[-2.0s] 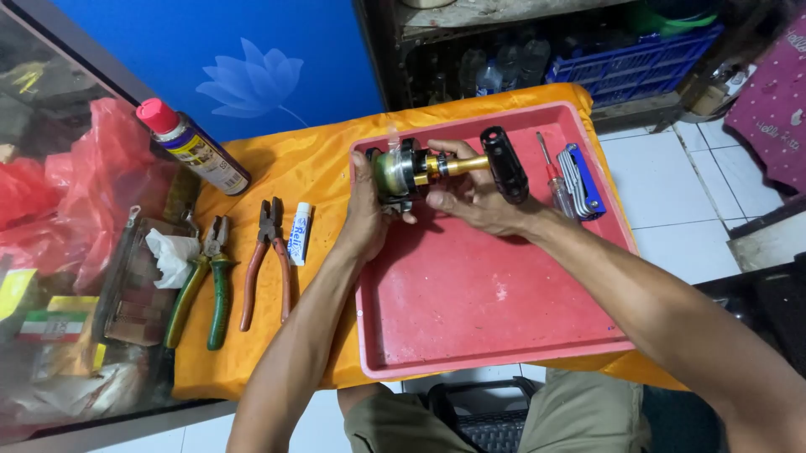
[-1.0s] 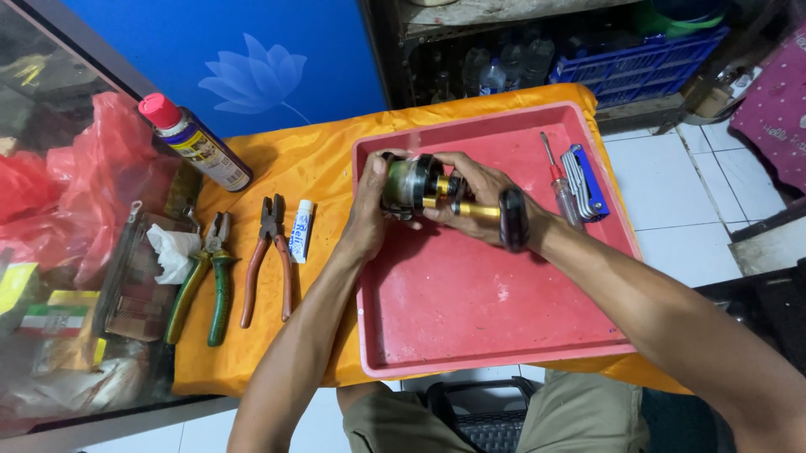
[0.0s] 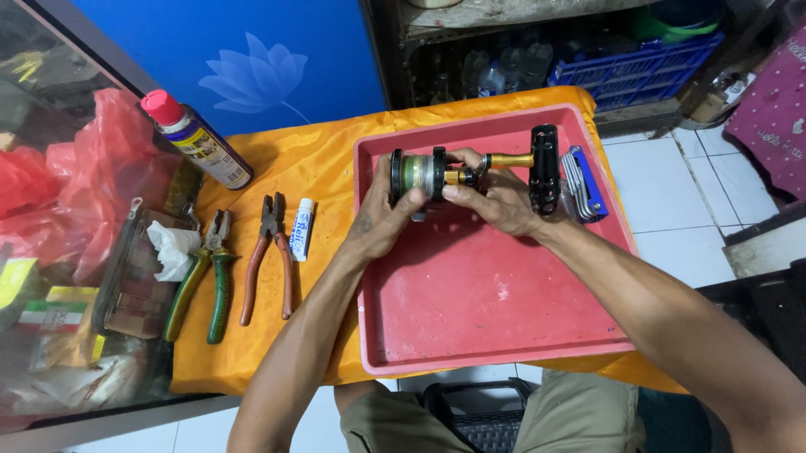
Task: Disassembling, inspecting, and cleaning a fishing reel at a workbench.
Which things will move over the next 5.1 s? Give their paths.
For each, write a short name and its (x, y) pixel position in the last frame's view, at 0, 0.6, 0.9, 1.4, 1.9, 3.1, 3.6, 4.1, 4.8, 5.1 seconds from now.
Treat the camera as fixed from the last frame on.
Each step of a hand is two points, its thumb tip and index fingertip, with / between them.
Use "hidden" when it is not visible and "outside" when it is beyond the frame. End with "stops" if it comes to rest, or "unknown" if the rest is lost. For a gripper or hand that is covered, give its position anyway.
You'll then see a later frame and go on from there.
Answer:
black and gold fishing reel: (441, 174) (441, 176) (435, 177) (440, 181) (446, 182) (446, 219) (442, 217) (440, 219) (428, 200) (432, 196)
left hand: (432, 192)/(395, 152) (458, 226)/(415, 146) (453, 216)/(414, 159) (457, 218)/(416, 156) (439, 203)/(426, 156) (450, 248)/(435, 179) (449, 249)/(443, 171) (452, 250)/(445, 170) (440, 223)/(420, 155) (440, 206)/(423, 147)
right hand: (440, 191)/(432, 158) (445, 187)/(437, 160) (437, 202)/(431, 166) (433, 210)/(428, 165) (438, 215)/(437, 168) (465, 254)/(442, 192) (436, 234)/(430, 169) (439, 208)/(428, 163) (425, 226)/(415, 146) (431, 203)/(428, 141)

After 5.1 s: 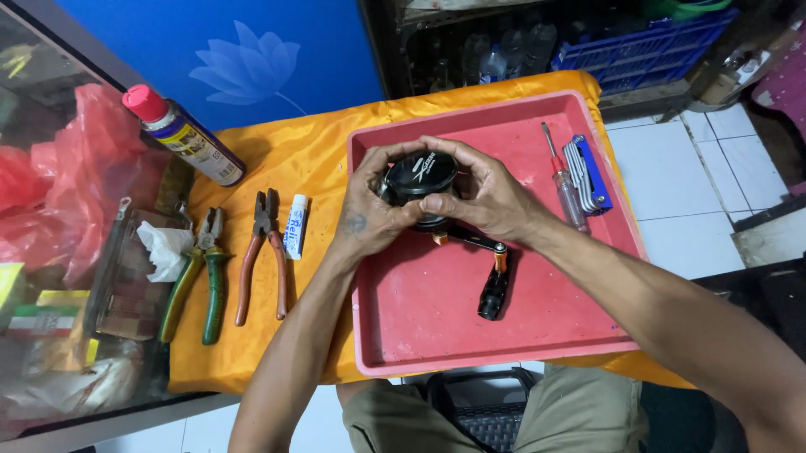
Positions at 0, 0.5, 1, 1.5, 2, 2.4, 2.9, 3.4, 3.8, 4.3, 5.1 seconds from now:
black and gold fishing reel: (428, 194) (435, 191) (430, 199) (408, 195) stops
left hand: (436, 204)/(418, 143) (363, 146)/(414, 149) (407, 157)/(440, 165) (355, 146)/(428, 158) (359, 149)/(434, 162) (364, 146)/(436, 165) (361, 150)/(433, 169) (364, 144)/(438, 168) stops
right hand: (427, 202)/(424, 136) (434, 198)/(435, 126) (415, 209)/(427, 135) (445, 154)/(431, 124) (435, 167)/(427, 131) (421, 178)/(419, 140) (427, 170)/(420, 139) (448, 159)/(421, 134) (420, 188)/(415, 141) (430, 176)/(418, 138) (425, 179)/(417, 139)

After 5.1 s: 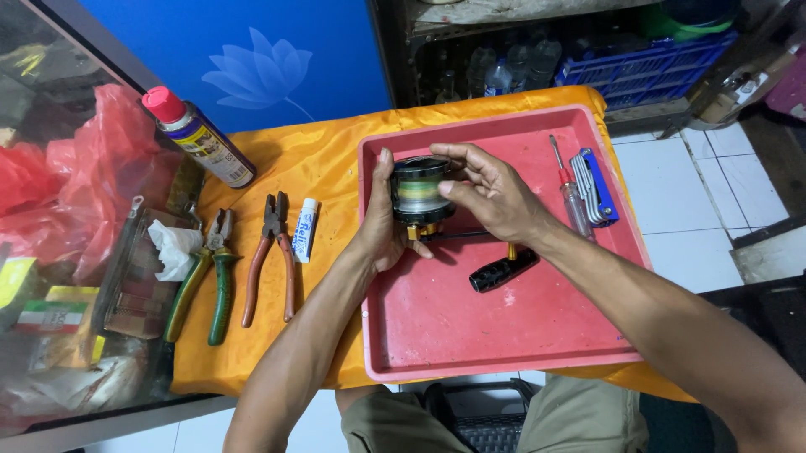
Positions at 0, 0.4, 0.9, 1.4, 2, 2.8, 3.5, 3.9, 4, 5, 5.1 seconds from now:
right hand: (438, 185)/(430, 146) (452, 176)/(433, 147) (461, 174)/(433, 147) (429, 196)/(427, 148) (456, 179)/(428, 148) (464, 178)/(433, 147) (456, 179)/(427, 147) (455, 175)/(430, 146) (454, 175)/(429, 147) (461, 178)/(431, 147) (460, 180)/(429, 146)

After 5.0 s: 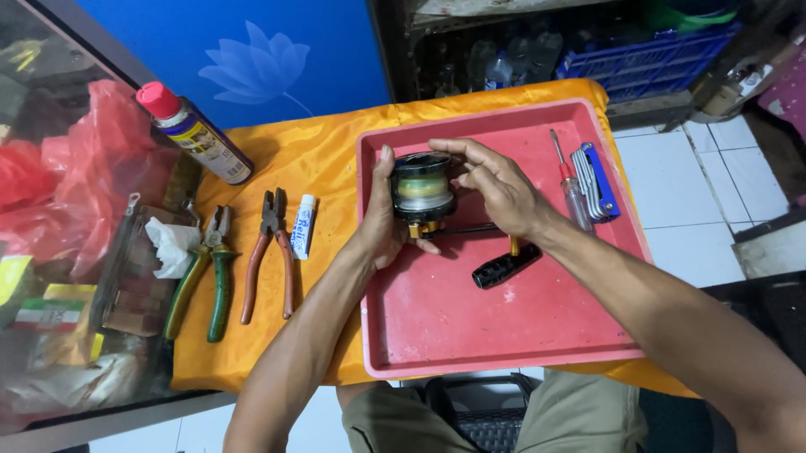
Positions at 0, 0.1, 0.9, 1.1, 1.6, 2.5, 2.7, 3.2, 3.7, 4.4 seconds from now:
right hand: (460, 175)/(430, 143) (459, 177)/(428, 143) (451, 173)/(430, 144) (448, 173)/(430, 145) (434, 185)/(429, 145) (458, 173)/(430, 143) (458, 178)/(427, 145) (459, 175)/(428, 144) (457, 173)/(428, 144) (454, 170)/(430, 143)

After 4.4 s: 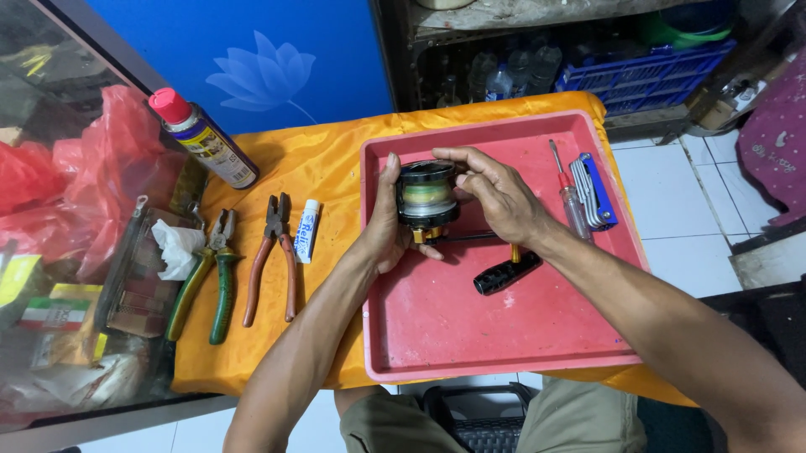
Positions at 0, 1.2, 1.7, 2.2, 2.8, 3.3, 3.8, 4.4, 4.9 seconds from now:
right hand: (455, 175)/(432, 150) (456, 187)/(429, 151) (454, 185)/(429, 152) (456, 184)/(431, 152) (455, 179)/(434, 152) (454, 176)/(431, 152) (437, 194)/(428, 149) (460, 177)/(429, 150) (430, 231)/(431, 156)

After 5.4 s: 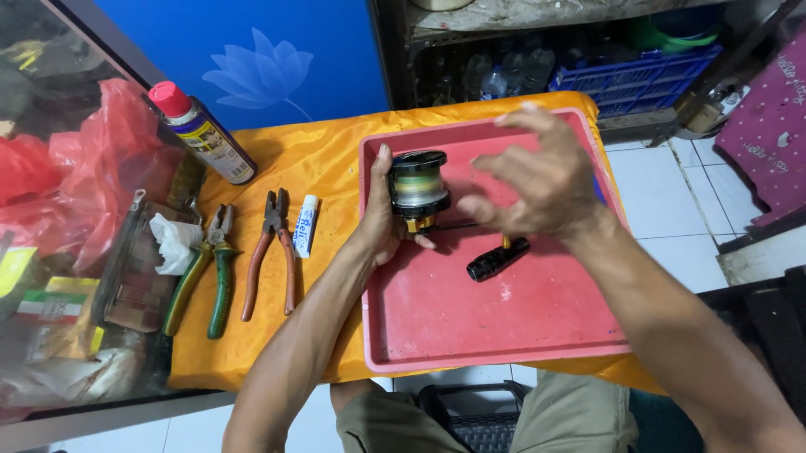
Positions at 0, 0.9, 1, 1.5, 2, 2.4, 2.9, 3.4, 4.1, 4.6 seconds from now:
right hand: (461, 207)/(475, 170) (473, 185)/(482, 163) (471, 188)/(479, 165) (465, 199)/(473, 171) (423, 249)/(417, 202) (463, 192)/(481, 177) (468, 185)/(483, 174) (462, 194)/(478, 182) (446, 228)/(466, 195) (460, 197)/(479, 187)

